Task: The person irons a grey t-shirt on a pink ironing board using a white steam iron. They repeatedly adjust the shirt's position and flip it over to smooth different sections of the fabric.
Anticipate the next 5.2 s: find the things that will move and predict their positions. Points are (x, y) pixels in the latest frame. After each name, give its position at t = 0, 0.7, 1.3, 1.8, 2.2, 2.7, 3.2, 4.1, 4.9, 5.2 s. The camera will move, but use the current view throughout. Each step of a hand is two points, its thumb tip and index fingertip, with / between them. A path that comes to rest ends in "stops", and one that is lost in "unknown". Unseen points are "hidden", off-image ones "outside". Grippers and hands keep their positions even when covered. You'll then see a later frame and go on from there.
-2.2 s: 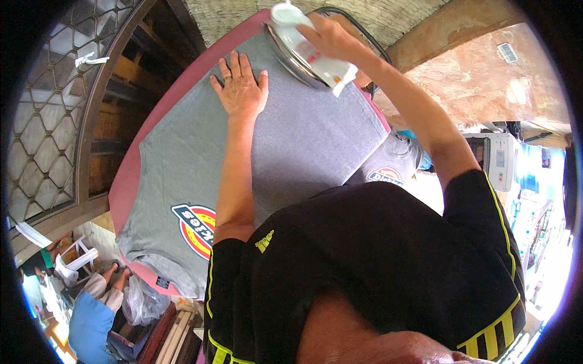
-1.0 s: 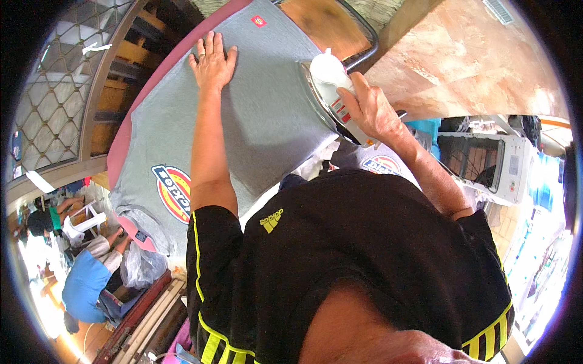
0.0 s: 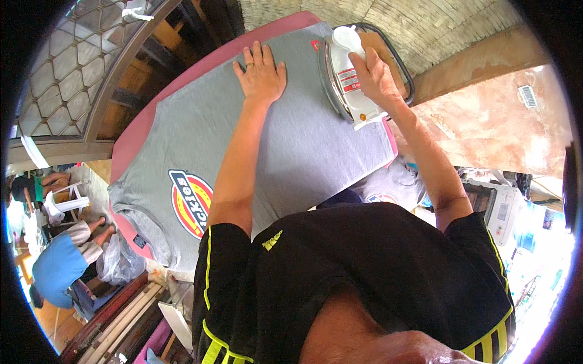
white steam iron: (349, 78) (283, 47) (207, 75) (196, 82) (204, 80) (192, 123) (206, 144) (253, 153) (283, 136) (341, 106)
grey sleeveless Dickies t-shirt: (262, 146) (262, 146) (239, 153) (235, 150) (239, 164) stops
left hand: (280, 63)/(264, 45) (199, 79)/(195, 66) (161, 101)/(160, 100) (156, 107)/(157, 104) (170, 130)/(157, 129) (155, 154)/(138, 152) (155, 160)/(135, 162) (204, 181)/(177, 178) (197, 194)/(172, 193) (197, 199)/(171, 198)
right hand: (351, 56)/(358, 50) (281, 38)/(282, 28) (199, 71)/(201, 60) (180, 74)/(191, 64) (178, 73)/(187, 61) (172, 120)/(180, 106) (192, 141)/(203, 126) (220, 138)/(229, 122) (256, 122)/(258, 108) (332, 81)/(331, 74)

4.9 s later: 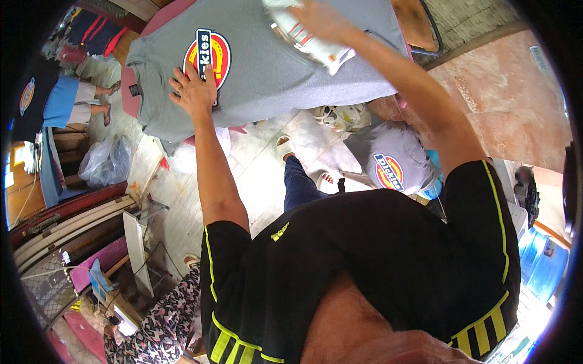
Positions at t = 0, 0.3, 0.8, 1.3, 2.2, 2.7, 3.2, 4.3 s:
white steam iron: (308, 35) (367, 32) (298, 27) (338, 3) (298, 11) (258, 0) (305, 37) (297, 24)
left hand: (209, 67)/(186, 64) (206, 72)/(183, 69) (207, 76)/(183, 73) (213, 78)/(190, 72) (217, 85)/(194, 78) (216, 81)/(193, 75) (209, 77)/(186, 71) (210, 76)/(188, 72)
right hand: (289, 12)/(293, 8) (362, 6)/(363, 6) (287, 14)/(293, 8) outside outside outside (288, 9)/(301, 5) (285, 7)/(297, 4)

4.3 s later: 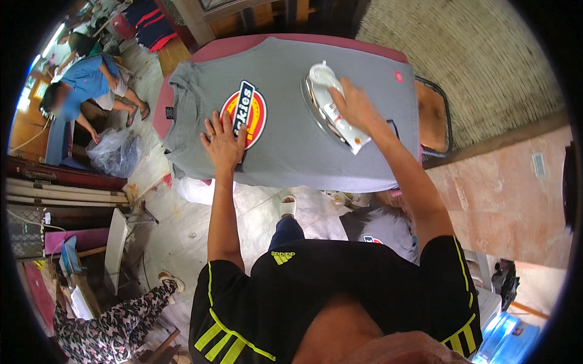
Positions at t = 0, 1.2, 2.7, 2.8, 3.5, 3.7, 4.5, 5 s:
white steam iron: (334, 108) (304, 71) (360, 102) (360, 101) (359, 107) (357, 110) (323, 131) (331, 64)
left hand: (243, 127)/(224, 113) (250, 131)/(231, 116) (286, 300)/(286, 300) (285, 302)/(285, 301) (278, 293)/(278, 291) (280, 291)/(280, 289) (249, 202)/(249, 196) (307, 107)/(296, 85)
right hand: (330, 90)/(341, 88) (295, 50)/(307, 52) (355, 79)/(362, 83) (355, 79)/(363, 83) (356, 84)/(364, 89) (354, 88)/(362, 93) (317, 114)/(325, 107) (328, 47)/(336, 44)

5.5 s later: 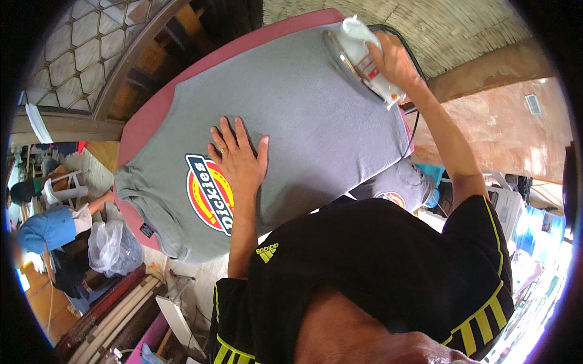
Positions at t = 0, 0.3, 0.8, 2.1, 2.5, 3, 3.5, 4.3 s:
white steam iron: (364, 64) (346, 49) (235, 76) (130, 159) (132, 161) (150, 143) (229, 25) (162, 126)
grey sleeveless Dickies t-shirt: (271, 146) (271, 146) (271, 146) (232, 152) (232, 152) (251, 150) stops
left hand: (265, 138)/(237, 119) (263, 136)/(227, 122) (182, 148)/(169, 142) (124, 180)/(120, 179) (121, 185)/(118, 185) (123, 181)/(123, 182) (124, 168)/(120, 176) (120, 171)/(122, 171)
right hand: (366, 46)/(374, 38) (344, 34)/(345, 23) (218, 63)/(226, 52) (116, 157)/(118, 144) (118, 161)/(119, 147) (139, 144)/(140, 131) (209, 13)/(218, 8) (152, 122)/(154, 111)

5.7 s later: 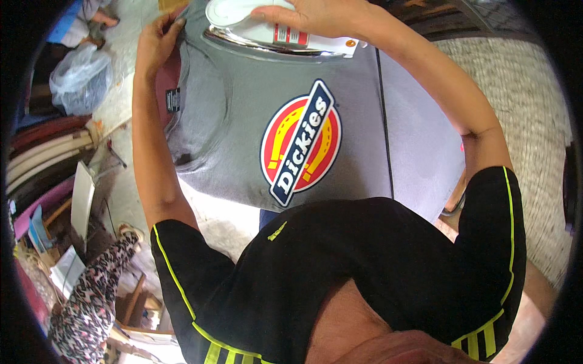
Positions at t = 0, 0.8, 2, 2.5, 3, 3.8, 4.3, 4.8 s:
white steam iron: (281, 33) (418, 86) (224, 7) (442, 81) (405, 78) (455, 143) (384, 215) (454, 182)
left hand: (184, 21)/(180, 16) (291, 48)/(270, 18) (205, 35)/(185, 21) (261, 39)/(242, 13) (377, 189)/(393, 161) (361, 222)/(377, 201) (350, 244)/(349, 245) (359, 210)/(365, 185)
right hand: (262, 13)/(278, 4) (405, 52)/(404, 47) outside (428, 43)/(430, 40) (394, 56)/(396, 46) (446, 90)/(448, 87) (377, 211)/(383, 193) (444, 147)/(448, 137)

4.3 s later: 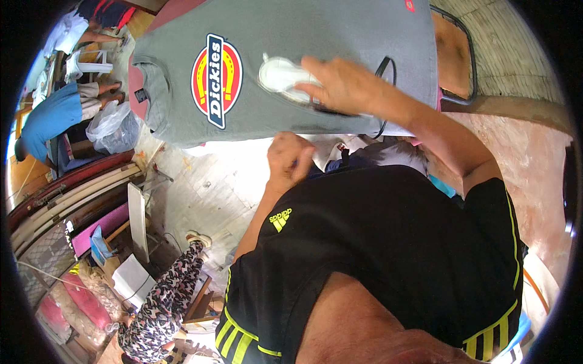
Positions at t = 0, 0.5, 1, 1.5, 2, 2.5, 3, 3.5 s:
white steam iron: (305, 86) (372, 12) (391, 34) (464, 72) (457, 53) (468, 66) stops
grey sleeveless Dickies t-shirt: (273, 68) (273, 68) (273, 68) (273, 68) (273, 68) (280, 61) (287, 54) (296, 54)
left hand: (311, 146)/(311, 147) (325, 115)/(310, 84) (325, 118)/(315, 86) (342, 136)/(341, 113) (329, 150)/(327, 143) (313, 141)/(316, 142) (333, 140)/(337, 133) (307, 129)/(317, 128)
right hand: (299, 87)/(309, 73) (359, 2)/outside (374, 20)/(386, 15) (466, 52)/(468, 53) (459, 35)/(470, 27) outside unknown

